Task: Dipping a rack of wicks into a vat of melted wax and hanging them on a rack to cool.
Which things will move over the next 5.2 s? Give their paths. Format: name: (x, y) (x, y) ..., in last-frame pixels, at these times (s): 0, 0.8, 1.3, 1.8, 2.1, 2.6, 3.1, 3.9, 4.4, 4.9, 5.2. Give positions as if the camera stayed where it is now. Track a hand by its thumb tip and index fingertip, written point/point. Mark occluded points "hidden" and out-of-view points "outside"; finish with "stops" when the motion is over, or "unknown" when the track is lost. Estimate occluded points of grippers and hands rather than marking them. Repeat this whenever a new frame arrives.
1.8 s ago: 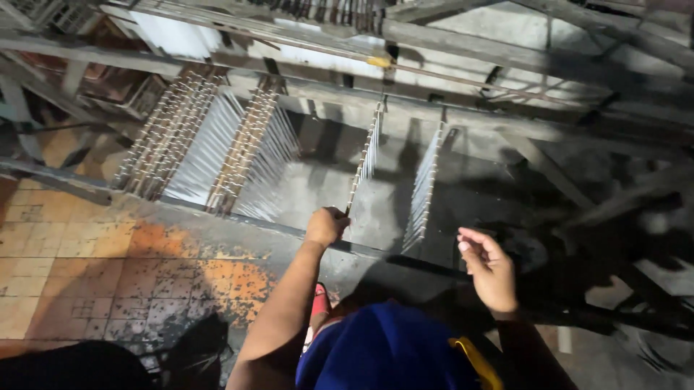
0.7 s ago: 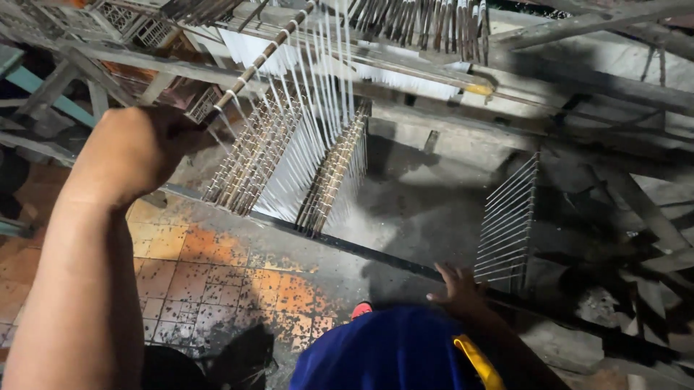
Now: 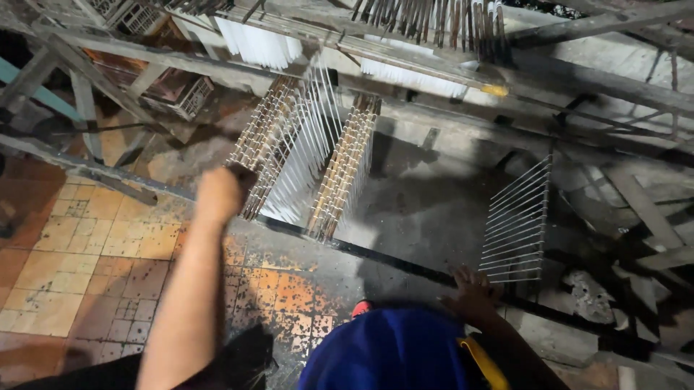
wooden rod with hanging wicks: (284, 117) (308, 146) (313, 147) (314, 147) (314, 148) (310, 158) stops
wooden rod with hanging wicks: hidden hidden hidden hidden hidden hidden (334, 163) (270, 110) (14, 248) outside outside
left hand: (250, 177)/(253, 181) (287, 204)/(284, 205) (291, 208)/(287, 207) (293, 212)/(289, 209) (293, 211)/(289, 208) (308, 219)/(308, 216) (316, 221)/(311, 218) (203, 198)/(204, 207) outside unknown
right hand: (437, 295)/(450, 269) (438, 295)/(451, 267) (439, 299)/(450, 269) (442, 296)/(452, 266) (441, 300)/(451, 268) (439, 297)/(450, 266) (438, 292)/(450, 267) (441, 270)/(455, 258) (436, 302)/(436, 261) (373, 343)/(355, 317) (290, 375)/(270, 354)

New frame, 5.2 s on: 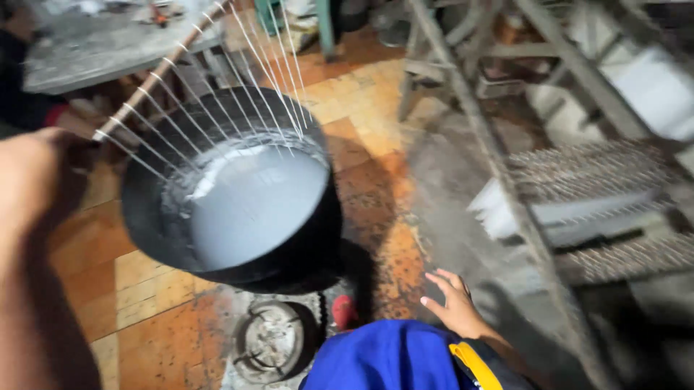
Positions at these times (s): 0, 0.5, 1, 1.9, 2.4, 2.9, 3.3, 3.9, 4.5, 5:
wooden rod with hanging wicks: (165, 67) (139, 90) (171, 145) (168, 87) (142, 47) (180, 74) (209, 115) (243, 188) (252, 204) (258, 209)
left hand: (89, 156)/(90, 151) (20, 181)/(25, 183) (57, 223)/(72, 214) (246, 96)/(225, 70) (289, 173)/(278, 161) (149, 119)/(141, 115) (184, 140)/(180, 136) (232, 202)/(229, 202) (243, 214)/(243, 214) (250, 218)/(249, 219)
right hand: (424, 301)/(427, 275) (294, 149)/(289, 139) (235, 84)/(224, 71) (225, 63)/(225, 56) (204, 23)/(210, 24) (230, 56)/(230, 50) (252, 97)/(249, 92) (299, 151)/(291, 140) (305, 169)/(302, 161) (306, 167)/(304, 158)

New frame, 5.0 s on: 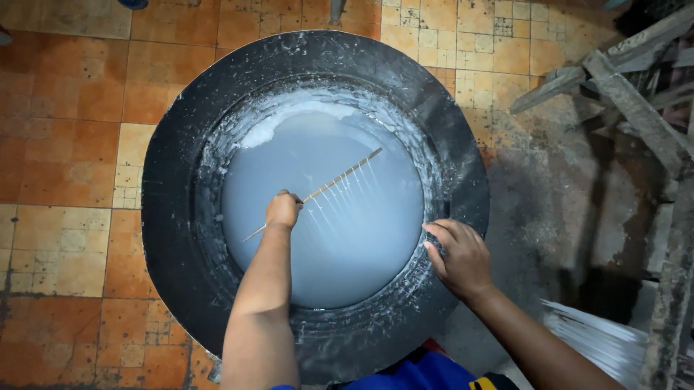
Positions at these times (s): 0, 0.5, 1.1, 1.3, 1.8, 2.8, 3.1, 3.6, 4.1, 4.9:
wooden rod with hanging wicks: (314, 195) (315, 191) (262, 155) (231, 142) (208, 188) (18, 304) (55, 307) hidden (63, 287) hidden
left hand: (301, 204)/(299, 203) (301, 203)/(299, 201) (225, 167)/(230, 158) (183, 158)/(188, 146) (132, 244)/(121, 210) outside outside unknown
right hand: (424, 242)/(427, 226) (426, 240)/(426, 226) (414, 236)/(415, 217) (398, 220)/(397, 185) (368, 257)/(377, 152) (363, 261)/(360, 221) (325, 302)/(336, 161) (340, 247)/(333, 186) (335, 308)/(325, 233) (331, 255)/(324, 209)

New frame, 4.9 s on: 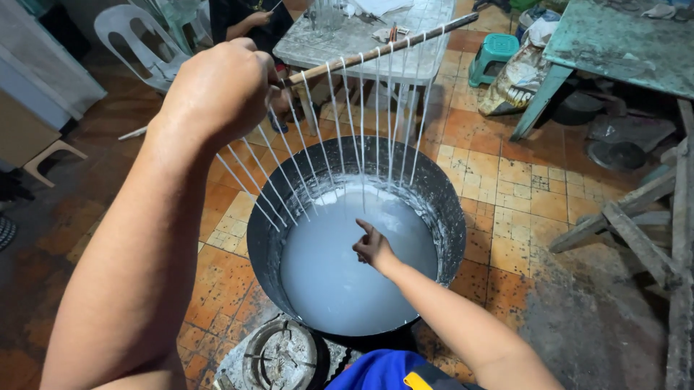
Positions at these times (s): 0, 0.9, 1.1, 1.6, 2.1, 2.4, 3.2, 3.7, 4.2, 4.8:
wooden rod with hanging wicks: (300, 76) (302, 109) (301, 109) (310, 161) (317, 171) (326, 172) (347, 231) (350, 238) (352, 239) (345, 204)
left hand: (281, 97)/(267, 86) (267, 129)/(264, 120) (266, 130)/(263, 120) (284, 176)/(280, 167) (291, 186)/(286, 179) (299, 186)/(295, 179) (336, 236)/(333, 234) (340, 241)/(340, 243) (340, 242)/(341, 244) (332, 209)/(332, 210)
right hand: (354, 245)/(358, 219) (377, 220)/(383, 196) (384, 237)/(386, 220) (343, 157)/(343, 149) (333, 168)/(336, 163) (347, 167)/(352, 140) (414, 263)/(413, 254) stops

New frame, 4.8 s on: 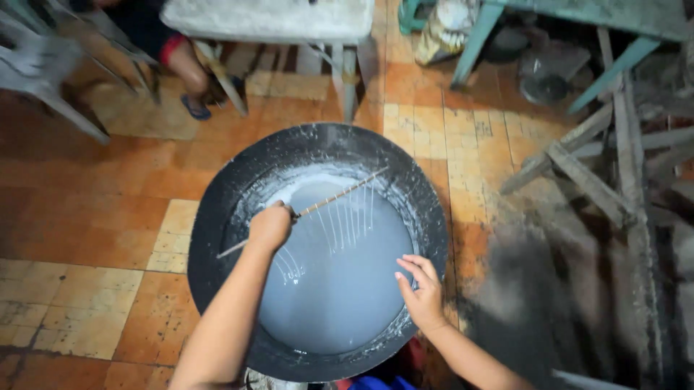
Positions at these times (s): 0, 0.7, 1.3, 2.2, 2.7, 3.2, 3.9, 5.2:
wooden rod with hanging wicks: (305, 211) (263, 153) (268, 215) (271, 216) (269, 216) (267, 211) (284, 207) (326, 253)
left hand: (291, 221)/(290, 220) (236, 174)/(235, 165) (232, 250)/(223, 225) (364, 194)/(365, 196) (391, 188)/(390, 175) (413, 174)/(409, 167) (233, 228)/(230, 210) (311, 262)/(308, 262)
right hand: (400, 273)/(398, 261) (460, 159)/(456, 144) (482, 141)/(459, 138) (469, 136)/(447, 135) (471, 135)/(448, 135) (469, 139)/(446, 139) (478, 135)/(457, 134) (399, 279)/(407, 273)

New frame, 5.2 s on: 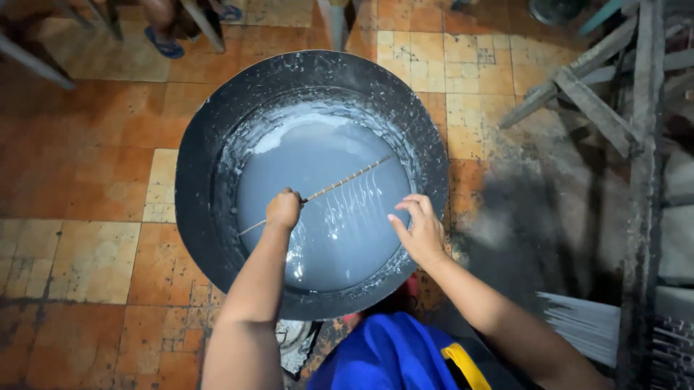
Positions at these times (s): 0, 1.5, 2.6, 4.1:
wooden rod with hanging wicks: (317, 195) (298, 154) (250, 147) (267, 164)
left hand: (302, 205)/(300, 205) (280, 164)/(280, 163) (204, 183)/(200, 174) (335, 151)/(322, 134)
right hand: (391, 217)/(398, 211) (390, 209)/(397, 203) (468, 45)/(441, 49) (481, 54)/(456, 61)

